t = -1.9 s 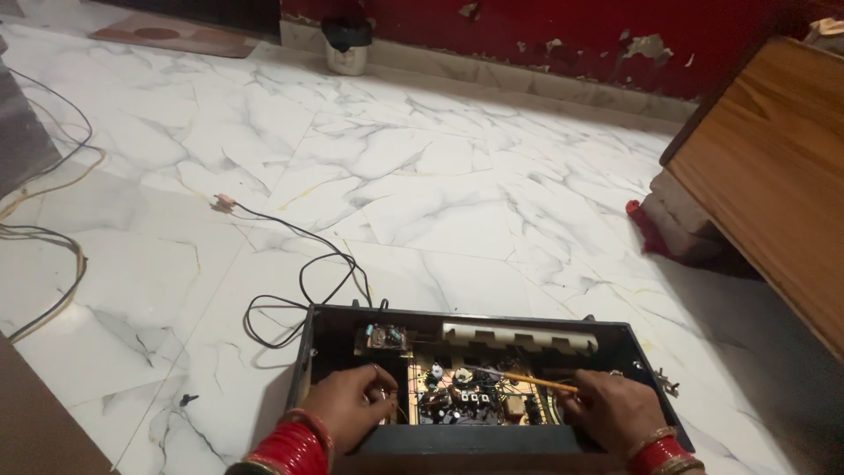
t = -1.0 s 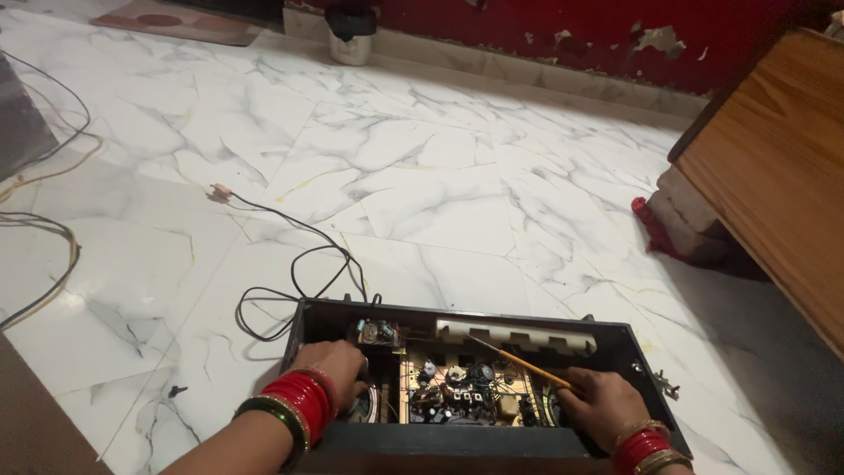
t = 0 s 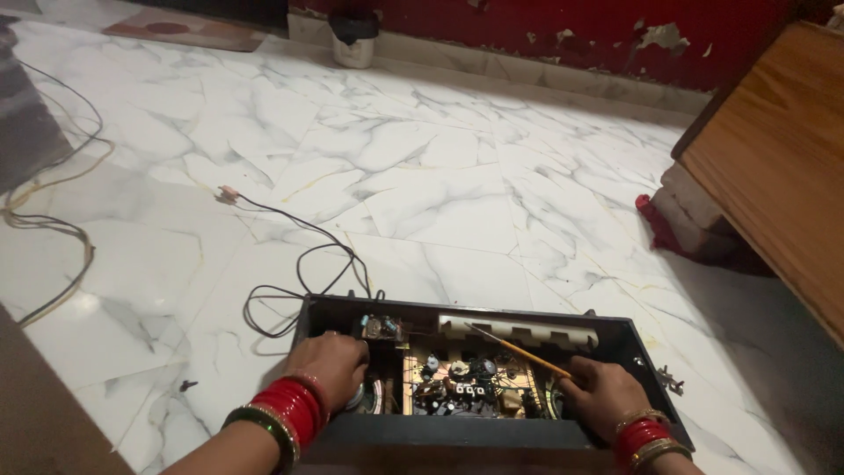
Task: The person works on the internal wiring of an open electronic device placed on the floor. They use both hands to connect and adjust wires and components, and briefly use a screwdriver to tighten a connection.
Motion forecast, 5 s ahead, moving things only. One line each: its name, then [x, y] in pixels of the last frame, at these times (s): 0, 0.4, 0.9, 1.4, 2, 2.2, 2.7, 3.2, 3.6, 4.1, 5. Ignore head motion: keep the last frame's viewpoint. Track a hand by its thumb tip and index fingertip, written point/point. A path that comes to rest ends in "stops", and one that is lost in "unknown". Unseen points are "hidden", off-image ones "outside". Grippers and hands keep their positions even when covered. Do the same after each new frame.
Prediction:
screwdriver with green handle and yellow shaft: [541, 362] [562, 330] [536, 344] [516, 332] [522, 353] stops
thin internal wire: hidden hidden hidden hidden hidden hidden hidden [400, 357] [423, 358] [415, 361] [415, 363]
left hand: [362, 367]/[355, 367] [337, 380]/[344, 347] [333, 379]/[338, 354] [331, 378]/[340, 364] [330, 377]/[338, 367] [332, 377]/[338, 366] [328, 375]/[337, 368] [332, 373]/[340, 361] [351, 372]/[362, 356] [419, 377]/[413, 372] [412, 383]/[407, 377]
right hand: [563, 381]/[572, 379] [569, 360]/[576, 363] [543, 377]/[551, 374] [510, 354]/[524, 345] [375, 377]/[380, 381] [374, 376]/[376, 377] [385, 374]/[389, 375] [408, 363]/[407, 357] [435, 362]/[431, 350] [426, 362]/[423, 357] [424, 365]/[425, 361]

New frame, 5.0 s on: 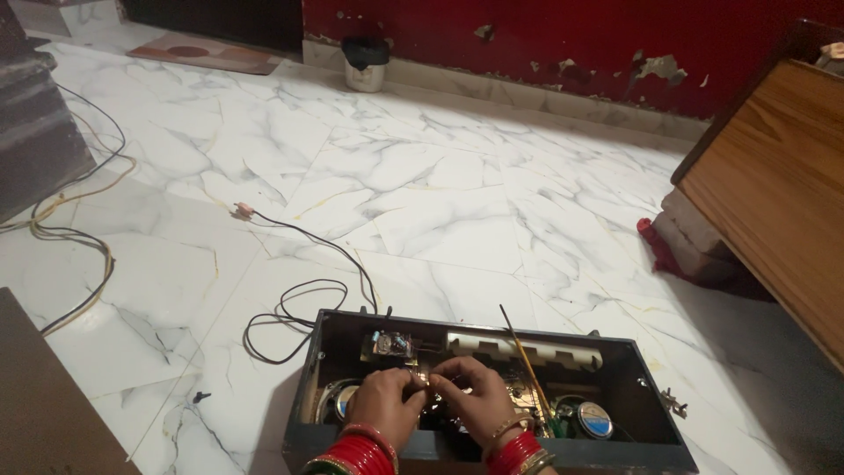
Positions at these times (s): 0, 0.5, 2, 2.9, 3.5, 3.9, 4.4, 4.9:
thin internal wire: [425, 377] [429, 378] [422, 378] [427, 380] [430, 378] [413, 392] [410, 373] [422, 368]
left hand: [422, 396]/[417, 391] [428, 394]/[420, 398] [421, 395]/[417, 389] [420, 383]/[415, 381] [417, 385]/[413, 385] [411, 400]/[410, 398] [383, 373]/[382, 371] [372, 369]/[371, 368]
right hand: [433, 380]/[434, 375] [436, 375]/[437, 378] [431, 384]/[432, 380] [436, 385]/[438, 387] [442, 379]/[444, 378] [421, 397]/[426, 393] [432, 382]/[435, 379] [460, 363]/[457, 364]

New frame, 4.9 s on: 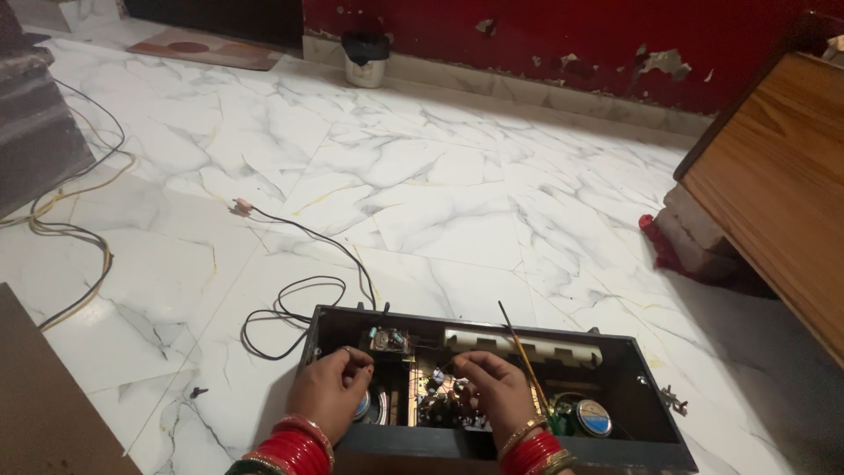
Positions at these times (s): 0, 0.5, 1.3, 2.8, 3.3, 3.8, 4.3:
thin internal wire: [419, 367] [422, 367] [420, 384] [388, 367] hidden hidden hidden
left hand: [369, 368]/[368, 367] [372, 379]/[371, 381] [381, 401]/[396, 388] [338, 380]/[342, 361] [333, 379]/[341, 363] stops
right hand: [458, 363]/[455, 364] [471, 363]/[466, 364] [452, 405]/[447, 386] [391, 373]/[386, 366] [385, 383]/[383, 386] [385, 386]/[377, 383] [387, 383]/[373, 379]

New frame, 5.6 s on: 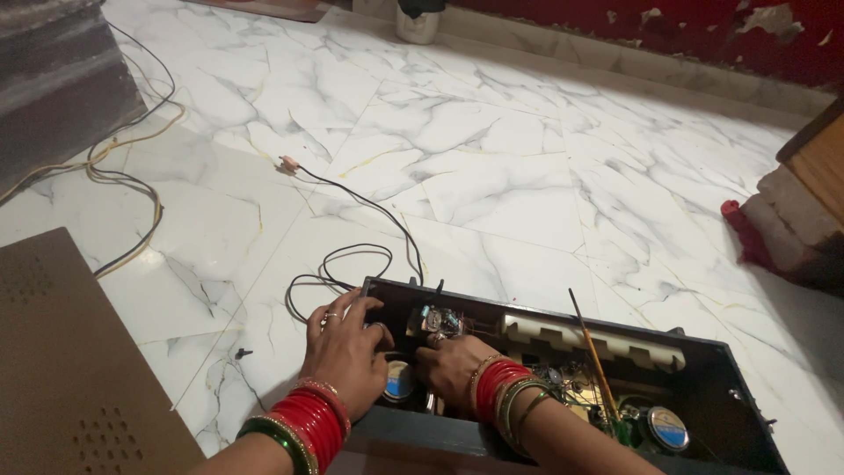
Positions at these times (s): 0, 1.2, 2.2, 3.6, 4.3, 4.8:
left hand: [375, 362]/[383, 348] [374, 360]/[384, 348] [376, 357]/[386, 345] [417, 363]/[420, 343] [447, 382]/[435, 329] [452, 384]/[437, 336]
right hand: [444, 386]/[435, 370] [431, 377]/[422, 359] [432, 370]/[425, 363] [541, 379]/[531, 368] [753, 409]/[746, 391] [587, 369]/[592, 362]

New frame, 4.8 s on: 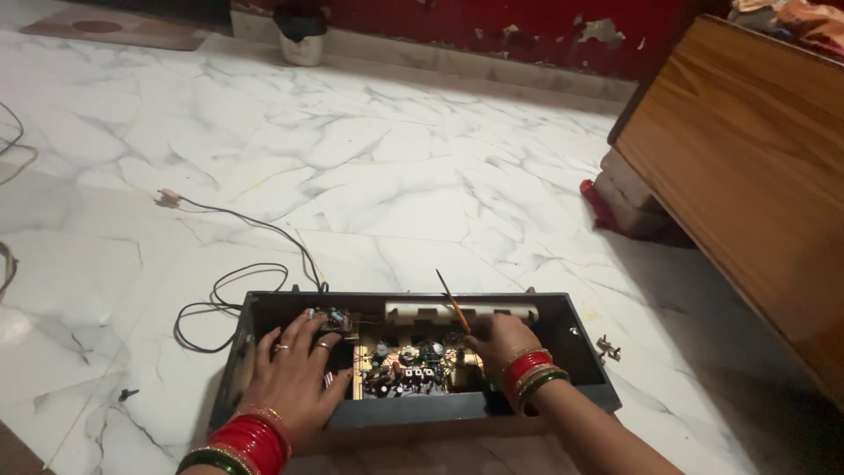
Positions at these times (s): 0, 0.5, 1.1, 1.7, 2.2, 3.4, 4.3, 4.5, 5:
screwdriver with green handle and yellow shaft: [466, 325] [469, 276] [417, 326] [382, 332] [388, 325] [373, 338] stops
left hand: [346, 374]/[331, 334] [315, 364]/[309, 336] [294, 375]/[288, 367] [299, 374]/[296, 374] [296, 374]/[290, 380] [294, 372]/[291, 385] [293, 371]/[290, 385] [294, 371]/[291, 384] [284, 362]/[289, 355]
right hand: [466, 339]/[472, 333] [474, 292]/[475, 291] [400, 332]/[402, 332] [396, 337]/[410, 352] [400, 324]/[384, 335] [390, 346]/[396, 355] [400, 340]/[399, 351] [396, 344]/[410, 356] [379, 342]/[399, 353]

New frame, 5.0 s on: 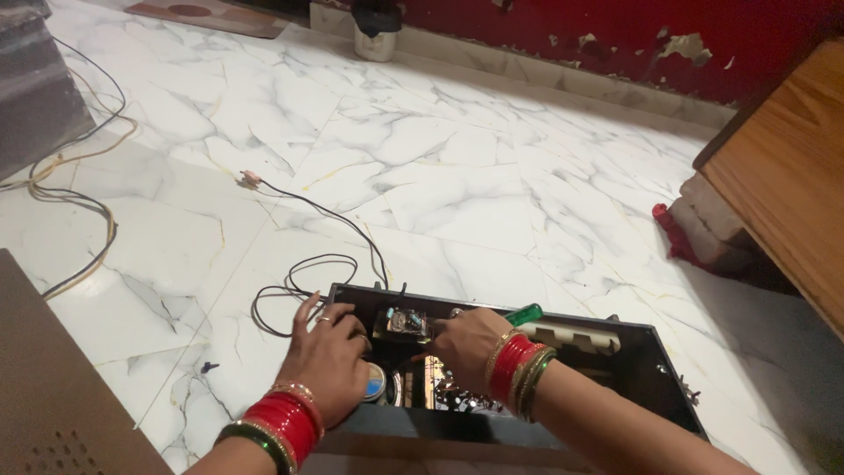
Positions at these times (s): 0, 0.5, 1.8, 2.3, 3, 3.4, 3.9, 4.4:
screwdriver with green handle and yellow shaft: [459, 343] [429, 332] [434, 343] [461, 336] [468, 339] [484, 321] [460, 337] [471, 337]
right hand: [451, 350]/[470, 365] [439, 364]/[446, 349] [421, 367]/[421, 354] [450, 350]/[445, 352] [486, 351]/[435, 352] [492, 341]/[462, 335] [487, 335]/[448, 343] [489, 339]/[487, 350]

